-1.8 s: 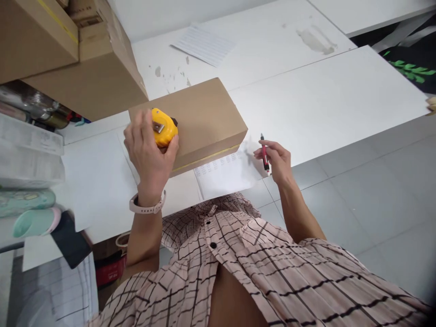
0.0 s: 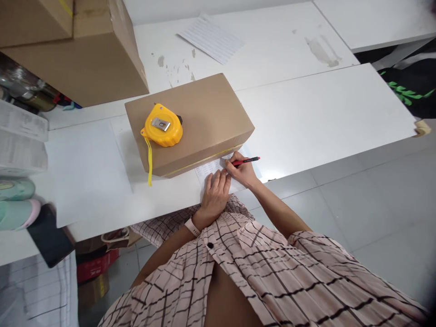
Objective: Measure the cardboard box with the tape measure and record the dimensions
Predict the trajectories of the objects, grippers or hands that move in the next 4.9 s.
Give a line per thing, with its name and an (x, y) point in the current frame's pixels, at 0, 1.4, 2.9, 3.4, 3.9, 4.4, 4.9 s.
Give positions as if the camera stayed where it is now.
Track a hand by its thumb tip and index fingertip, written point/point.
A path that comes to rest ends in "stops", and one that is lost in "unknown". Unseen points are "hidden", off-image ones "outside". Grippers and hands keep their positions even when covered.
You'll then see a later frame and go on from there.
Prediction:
yellow tape measure: (163, 126) (163, 126) (163, 126) (163, 126) (163, 126) (164, 127) (206, 186)
red and black pen: (243, 162) (243, 161) (245, 158) (245, 158) (262, 161) (259, 156) (261, 159)
left hand: (231, 192)/(229, 174) (231, 193)/(228, 174) (231, 192)/(228, 174) (231, 192)/(228, 174) (232, 192)/(230, 176) (181, 138)/(150, 107) (214, 202)/(200, 157)
right hand: (224, 161)/(232, 167) (225, 160)/(234, 166) (228, 158)/(235, 164) (229, 157)/(236, 164) (245, 151)/(247, 156) (270, 149)/(264, 138) (248, 162)/(228, 158)

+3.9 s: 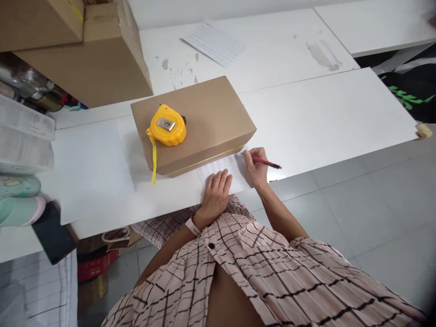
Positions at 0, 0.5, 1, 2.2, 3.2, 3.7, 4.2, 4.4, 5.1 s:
yellow tape measure: (168, 126) (170, 128) (207, 182) (123, 139) (119, 165) (232, 189) (226, 172) (185, 192) (144, 158)
red and black pen: (264, 162) (260, 157) (267, 174) stops
left hand: (234, 193)/(231, 177) (185, 138)/(156, 108) (217, 201)/(204, 156) (100, 133)/(114, 125) (101, 175)/(108, 148) (240, 205)/(236, 177) (231, 179)/(227, 163) (197, 212)/(172, 177) (153, 173)/(120, 137)
right hand: (247, 152)/(249, 157) (271, 151)/(265, 140) (251, 162)/(231, 157) (231, 96)/(245, 110) (243, 82)/(245, 100) (178, 79)/(189, 87) (174, 70)/(187, 84) (232, 29)/(218, 59) (220, 49)/(217, 78)

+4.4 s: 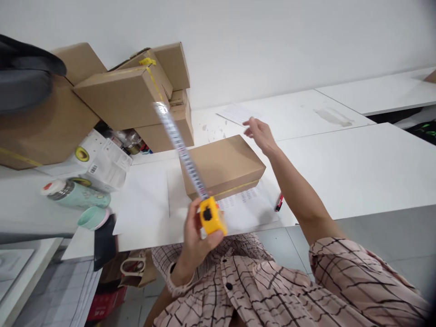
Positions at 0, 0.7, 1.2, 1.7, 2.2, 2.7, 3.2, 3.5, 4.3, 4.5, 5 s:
yellow tape measure: (212, 217) (188, 185) (241, 207) (243, 208) (242, 209) (242, 209) (230, 216) (183, 205) (218, 243) (221, 240) (195, 175)
small cardboard box with yellow tape: (223, 169) (222, 166) (216, 156) (215, 155) (214, 155) (214, 156) (214, 154) (218, 164) stops
left hand: (223, 227)/(207, 199) (199, 191)/(183, 169) (251, 216)/(240, 198) (253, 217)/(242, 199) (253, 217)/(240, 198) (251, 218)/(240, 198) (241, 227)/(228, 201) (191, 212)/(179, 193) (220, 257)/(221, 224) (224, 252)/(225, 220) (206, 190)/(193, 161)
right hand: (251, 116)/(243, 127) (243, 125)/(242, 137) (225, 114)/(232, 132) (220, 123)/(231, 129) (220, 123)/(230, 129) (220, 123)/(231, 129) (222, 117)/(230, 130) (241, 129)/(244, 128) (297, 163)/(274, 155) (283, 177)/(273, 178) (278, 186)/(288, 185)

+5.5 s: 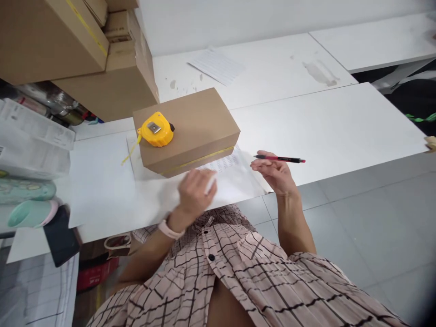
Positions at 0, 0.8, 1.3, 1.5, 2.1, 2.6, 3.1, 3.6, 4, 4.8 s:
red and black pen: (279, 159) (244, 163) (241, 165) (242, 164) (243, 164) (244, 163) (245, 163) (245, 162) (245, 162) (257, 163)
left hand: (213, 179)/(216, 172) (241, 202)/(235, 180) (240, 201)/(235, 179) (240, 202)/(235, 179) (239, 202)/(234, 178) (240, 202)/(233, 179) (240, 201)/(235, 179) (240, 201)/(234, 179) (239, 202)/(234, 180) (164, 165)/(154, 150)
right hand: (260, 165)/(256, 154) (227, 163)/(231, 166) (227, 164)/(234, 170) (228, 164)/(234, 170) (228, 164)/(235, 169) (229, 163)/(235, 169) (230, 164)/(235, 169) (230, 163)/(236, 168) (231, 164)/(236, 168) (266, 162)/(260, 150)

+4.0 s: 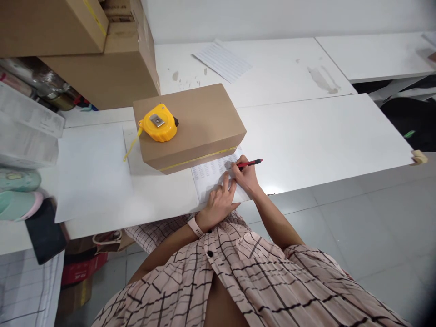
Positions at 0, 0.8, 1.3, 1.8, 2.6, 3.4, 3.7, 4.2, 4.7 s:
yellow tape measure: (160, 124) (160, 124) (211, 185) (129, 144) (111, 137) (207, 187) (212, 191) (152, 190) (139, 156)
red and black pen: (247, 163) (257, 165) (254, 172) stops
left hand: (238, 203)/(234, 180) (168, 162)/(158, 146) (219, 203)/(207, 155) (132, 153)/(112, 115) (101, 130)/(105, 116) (210, 190)/(211, 175) (218, 191)/(216, 177) (159, 200)/(143, 178) (154, 169)/(128, 140)
right hand: (232, 164)/(237, 168) (267, 165)/(262, 151) (237, 174)/(219, 172) (229, 94)/(234, 120) (224, 107)/(227, 124) (179, 85)/(192, 95) (174, 94)/(191, 100) (250, 123)/(235, 112) (210, 69)/(208, 83)

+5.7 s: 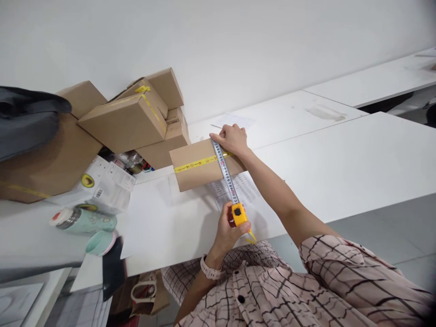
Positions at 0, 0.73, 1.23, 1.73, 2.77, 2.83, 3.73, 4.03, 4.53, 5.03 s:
yellow tape measure: (239, 215) (230, 258) (245, 259) (207, 194) (210, 164) stops
small cardboard box with yellow tape: (206, 163) (216, 186) (226, 163) stops
red and black pen: (276, 205) (276, 205) (276, 205) (276, 205) (276, 205) (280, 191) (271, 185) (270, 188) stops
paper sheet with handwritten notes: (247, 200) (247, 200) (247, 200) (251, 221) (247, 207) stops
left hand: (250, 223)/(239, 206) (239, 273)/(229, 237) (256, 277)/(243, 233) (217, 206)/(214, 190) (253, 212)/(251, 203) (264, 223)/(260, 212) (276, 231)/(262, 210) stops
right hand: (211, 134)/(220, 138) (245, 171)/(240, 173) (286, 191)/(282, 199) (243, 236)/(239, 223) (278, 194)/(284, 192) (278, 191)/(288, 187) (254, 190)/(260, 198) (255, 192)/(263, 196) (256, 194)/(263, 198) (258, 195)/(264, 197)

